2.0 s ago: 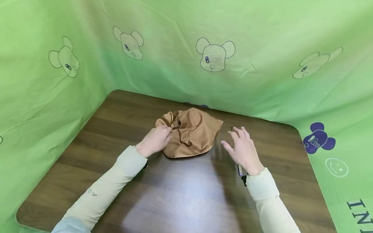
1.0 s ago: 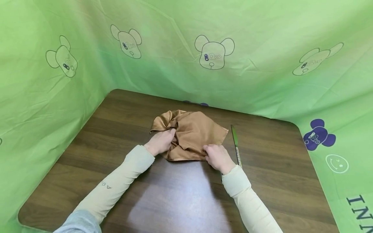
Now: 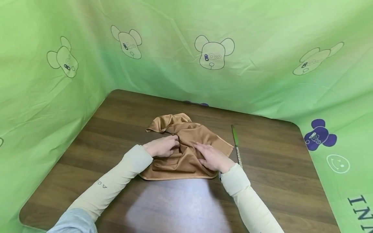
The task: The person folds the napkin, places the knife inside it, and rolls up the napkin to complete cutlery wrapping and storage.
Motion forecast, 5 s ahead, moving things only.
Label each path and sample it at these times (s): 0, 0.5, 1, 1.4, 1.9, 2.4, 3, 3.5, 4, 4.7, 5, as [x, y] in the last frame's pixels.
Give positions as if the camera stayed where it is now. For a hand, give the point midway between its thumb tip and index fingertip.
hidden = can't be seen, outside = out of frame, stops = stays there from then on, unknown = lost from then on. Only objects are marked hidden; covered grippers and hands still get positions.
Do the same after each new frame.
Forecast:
brown satin napkin: [186, 148] [186, 155] [181, 161] [180, 162] [183, 161] [183, 160] [181, 155] [181, 158] [182, 160] [182, 159] [184, 157]
left hand: [177, 152] [172, 148] [176, 149] [174, 149] [165, 144] [169, 150] [163, 138] [163, 139] [166, 145] [166, 143] [168, 141]
right hand: [200, 153] [212, 158] [191, 148] [193, 139] [209, 139] [204, 156] [207, 146] [211, 152] stops

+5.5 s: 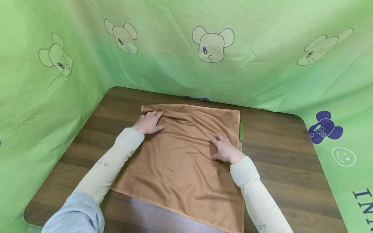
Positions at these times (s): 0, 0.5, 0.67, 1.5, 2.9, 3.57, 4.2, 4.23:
left hand: [167, 119] [170, 132] [169, 134] [164, 147] [145, 153] [112, 172] [114, 180] [114, 179]
right hand: [215, 150] [217, 149] [218, 149] [221, 141] [216, 155] stops

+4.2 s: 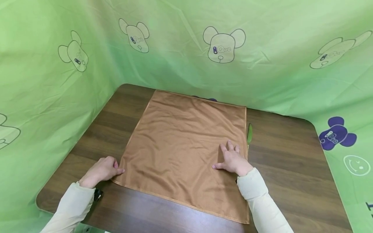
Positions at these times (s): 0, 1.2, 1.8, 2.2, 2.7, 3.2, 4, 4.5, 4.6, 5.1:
left hand: [122, 173] [122, 169] [133, 158] [137, 150] [147, 144] [157, 139] [168, 128] [178, 124] [180, 122] [186, 119]

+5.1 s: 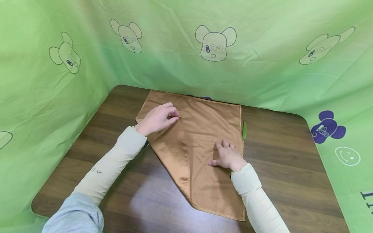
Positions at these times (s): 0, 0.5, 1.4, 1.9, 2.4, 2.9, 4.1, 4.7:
brown satin napkin: [190, 144] [192, 143] [194, 142] [197, 140] [199, 139] [201, 138] [207, 133] [209, 132]
left hand: [181, 118] [187, 116] [194, 117] [189, 124] [181, 149] [184, 150] [190, 144] unknown
right hand: [217, 154] [213, 142] [198, 123] [200, 119] [205, 114] [212, 111] [232, 98] [240, 98]

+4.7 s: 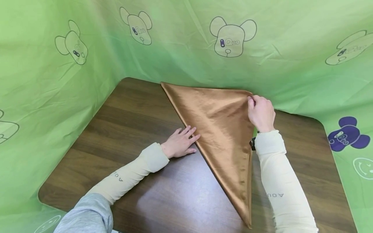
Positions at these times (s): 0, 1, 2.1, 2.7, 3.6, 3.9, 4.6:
right hand: [255, 98] [260, 103] [254, 111] [255, 116] stops

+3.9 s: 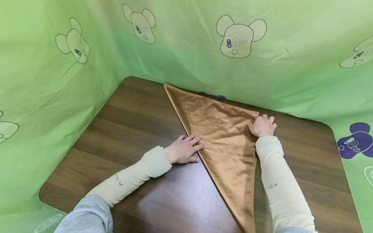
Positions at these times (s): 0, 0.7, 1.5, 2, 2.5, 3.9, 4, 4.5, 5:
brown satin napkin: [223, 140] [223, 140] [222, 139] [213, 141] [215, 140] [216, 144] stops
right hand: [257, 122] [259, 120] [216, 173] [221, 182] [233, 183] [256, 175] [257, 175] [259, 175] [274, 183]

